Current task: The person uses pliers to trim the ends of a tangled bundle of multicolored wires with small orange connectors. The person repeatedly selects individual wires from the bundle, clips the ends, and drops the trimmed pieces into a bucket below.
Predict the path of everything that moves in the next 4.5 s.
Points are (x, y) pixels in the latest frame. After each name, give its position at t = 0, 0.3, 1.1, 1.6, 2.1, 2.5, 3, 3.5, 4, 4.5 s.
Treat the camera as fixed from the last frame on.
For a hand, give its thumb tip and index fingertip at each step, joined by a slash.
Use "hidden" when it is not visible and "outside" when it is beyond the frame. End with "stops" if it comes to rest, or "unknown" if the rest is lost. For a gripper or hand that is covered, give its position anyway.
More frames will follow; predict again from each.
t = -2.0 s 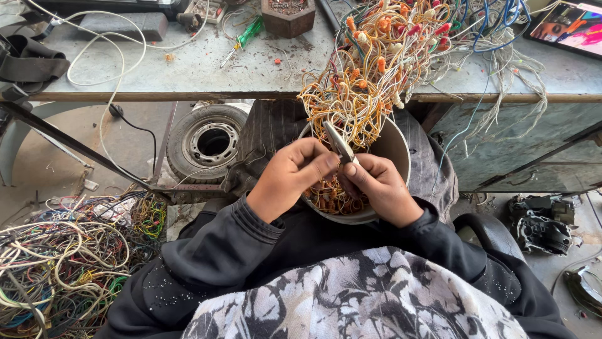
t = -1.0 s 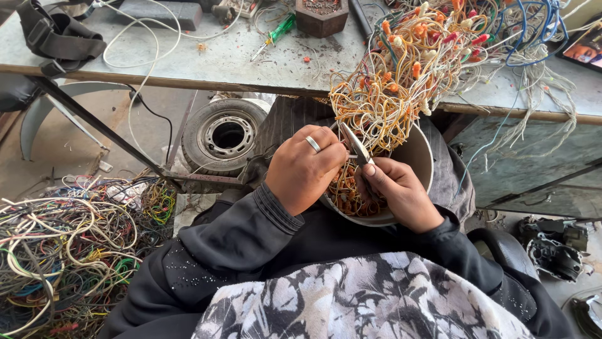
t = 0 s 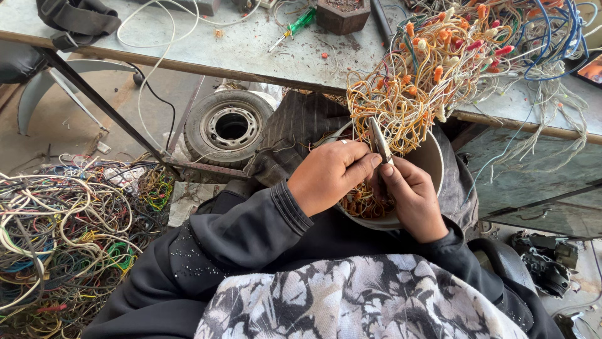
metal pliers: (385, 153) (383, 154) (381, 166) (382, 154) (382, 157) (382, 158) (382, 156) (384, 156) (382, 157) (380, 160)
left hand: (377, 162)/(364, 172) (378, 163)/(365, 170) (376, 167)/(370, 174) (377, 165)/(367, 174) (379, 161)/(369, 169) (380, 162)/(369, 168) (379, 163)/(369, 170) (379, 163)/(369, 170) (377, 162)/(368, 169) (375, 159)/(371, 162)
right hand: (388, 167)/(374, 175) (387, 169)/(374, 177) (587, 76)/(572, 78) outside/(592, 94) outside/(589, 94) outside/(593, 98) outside/(589, 97) outside/(591, 97) outside/(599, 99) (454, 181)/(439, 167)

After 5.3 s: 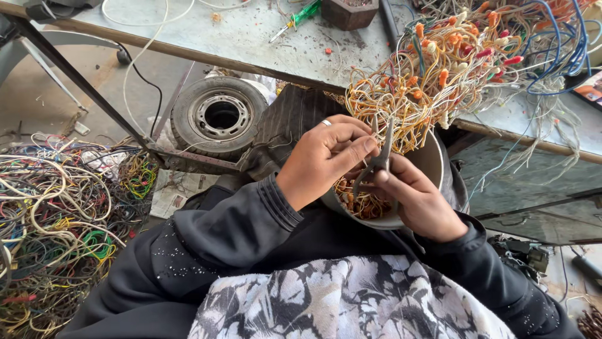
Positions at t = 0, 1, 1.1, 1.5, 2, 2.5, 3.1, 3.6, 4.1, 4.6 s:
left hand: (372, 144)/(373, 148) (366, 162)/(356, 159) (367, 161)/(356, 159) (374, 163)/(371, 181) (370, 162)/(363, 154) (373, 170)/(364, 165) (378, 173)/(374, 166) (378, 164)/(370, 161) (373, 160)/(360, 156) (368, 158)/(352, 154)
right hand: (385, 175)/(369, 156) (380, 176)/(365, 172) (378, 175)/(364, 176) (386, 174)/(371, 182) (392, 179)/(367, 169) (390, 178)/(368, 172) (371, 187)/(363, 187) (366, 185)/(371, 178) (372, 186)/(367, 178) (361, 199)/(369, 177)

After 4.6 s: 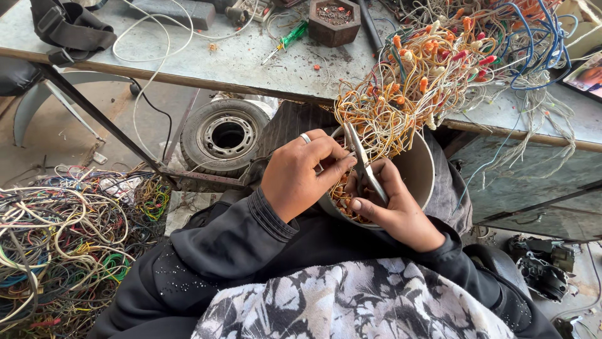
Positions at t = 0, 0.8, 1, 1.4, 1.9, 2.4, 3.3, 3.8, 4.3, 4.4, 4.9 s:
metal pliers: (362, 162) (371, 165) (371, 164) (370, 168) (374, 169) (369, 172) (442, 136) (417, 147) (415, 156) (405, 161) (402, 165)
left hand: (353, 161)/(338, 158) (348, 154)/(354, 175) (350, 156)/(352, 182) (360, 174)/(349, 181) (361, 177)/(350, 174) (340, 169)/(345, 160) (393, 271)/(395, 269) (360, 185)/(365, 169) (360, 166)/(365, 144) (361, 168)/(369, 138) (358, 160)/(373, 122)
right hand: (355, 202)/(361, 180) (377, 181)/(362, 189) (369, 183)/(362, 186) (369, 188)/(361, 191) (385, 185)/(366, 193) (372, 193)/(361, 196) (442, 155)/(425, 159) (422, 167)/(411, 154) (432, 172)/(409, 186) (424, 173)/(401, 186) (410, 187)/(389, 165)

